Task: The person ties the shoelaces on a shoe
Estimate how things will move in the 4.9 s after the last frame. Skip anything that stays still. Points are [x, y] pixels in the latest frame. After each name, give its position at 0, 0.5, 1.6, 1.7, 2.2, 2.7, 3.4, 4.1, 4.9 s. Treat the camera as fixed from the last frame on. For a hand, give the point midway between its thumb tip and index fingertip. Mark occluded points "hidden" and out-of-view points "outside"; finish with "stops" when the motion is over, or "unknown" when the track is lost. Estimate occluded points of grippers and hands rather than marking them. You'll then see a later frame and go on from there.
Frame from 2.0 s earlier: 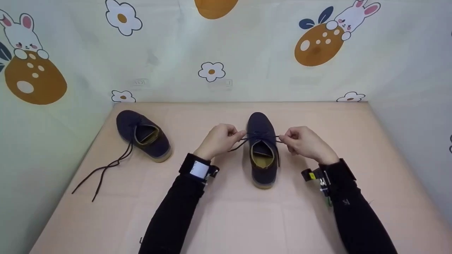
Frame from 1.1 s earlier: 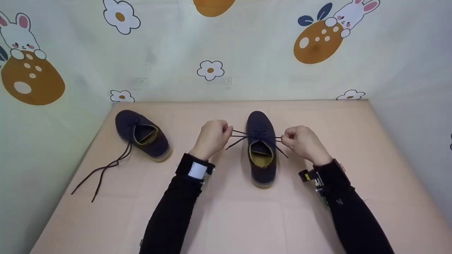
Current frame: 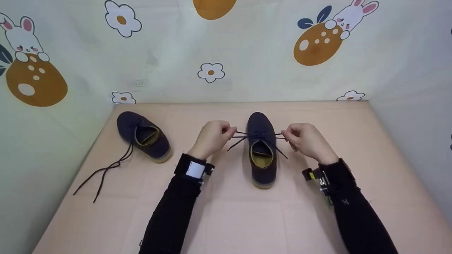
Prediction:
navy lace-up shoe: [262, 150] [262, 150] [263, 151] [262, 151] [263, 151] [262, 151] [262, 151] [261, 151] [285, 127]
left hand: [228, 135] [224, 138] [226, 139] [227, 140] [227, 141] [231, 146] [239, 153] [252, 157] [275, 136]
right hand: [283, 140] [283, 144] [288, 139] [289, 140] [291, 143] [287, 145] [280, 145] [267, 154] [292, 125]

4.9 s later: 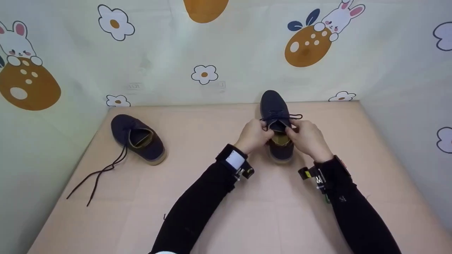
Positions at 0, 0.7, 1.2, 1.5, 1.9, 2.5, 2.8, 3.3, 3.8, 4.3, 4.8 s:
navy lace-up shoe: [278, 127] [302, 128] [301, 128] [298, 128] stops
navy lace-up shoe: [138, 139] [138, 139] [138, 139] [138, 139] [138, 139] [139, 138] [138, 138] [151, 134] [212, 132] [247, 155] [247, 156]
left hand: [267, 136] [291, 133] [290, 130] [263, 125] [174, 110] [127, 142] [129, 146] [137, 136] [195, 125] [234, 145] [239, 142]
right hand: [284, 125] [309, 127] [311, 127] [315, 123] [305, 123] [296, 126] [292, 128] [286, 128] [267, 137] [254, 149] [251, 145]

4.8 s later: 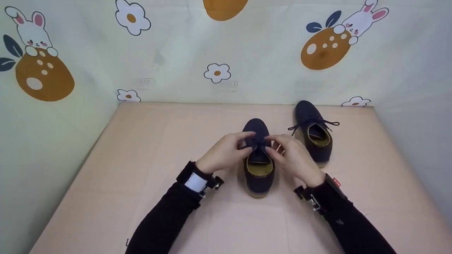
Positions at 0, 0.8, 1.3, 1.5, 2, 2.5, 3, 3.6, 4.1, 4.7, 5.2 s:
left hand: [251, 143] [233, 136] [212, 128] [208, 123] [224, 106] [270, 108] [227, 123] [224, 118] [247, 147] [238, 144] [245, 143]
right hand: [263, 146] [279, 138] [304, 122] [308, 119] [309, 119] [309, 121] [298, 126] [246, 111] [271, 143] [324, 117] [310, 131]

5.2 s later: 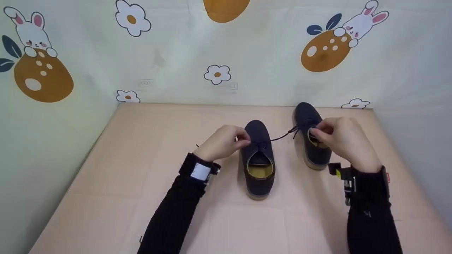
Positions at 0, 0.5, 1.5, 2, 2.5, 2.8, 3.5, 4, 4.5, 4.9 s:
left hand: [246, 145] [255, 142] [250, 142] [248, 142] [245, 145] [243, 145] [226, 150] [239, 133] [255, 112] [249, 146]
right hand: [311, 134] [275, 138] [267, 145] [296, 138] [277, 146] [275, 148] [299, 152] [294, 144] stops

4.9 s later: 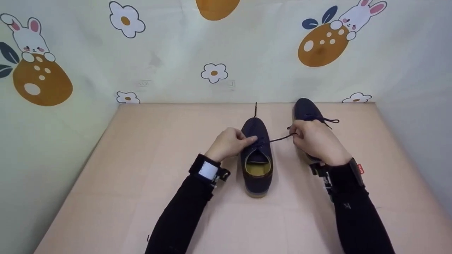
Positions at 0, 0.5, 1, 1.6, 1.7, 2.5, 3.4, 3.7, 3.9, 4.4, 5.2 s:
left hand: [247, 143] [249, 133] [249, 138] [248, 143] [248, 143] [246, 138] [237, 156] [232, 160] [230, 161] [237, 138] [244, 143]
right hand: [291, 137] [287, 133] [281, 119] [237, 118] [235, 115] [246, 148] [259, 135] stops

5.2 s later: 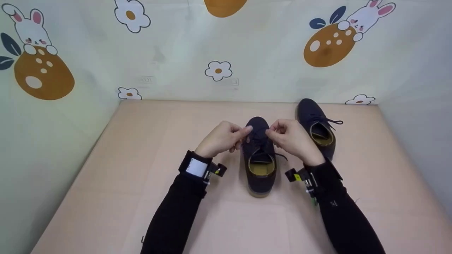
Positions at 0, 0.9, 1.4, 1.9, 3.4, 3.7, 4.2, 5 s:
left hand: [248, 142] [259, 151] [255, 141] [250, 142] [254, 141] [253, 142] [255, 146] [258, 141]
right hand: [265, 136] [263, 136] [257, 145] [260, 152] [257, 145] [260, 148] [266, 146] [262, 142]

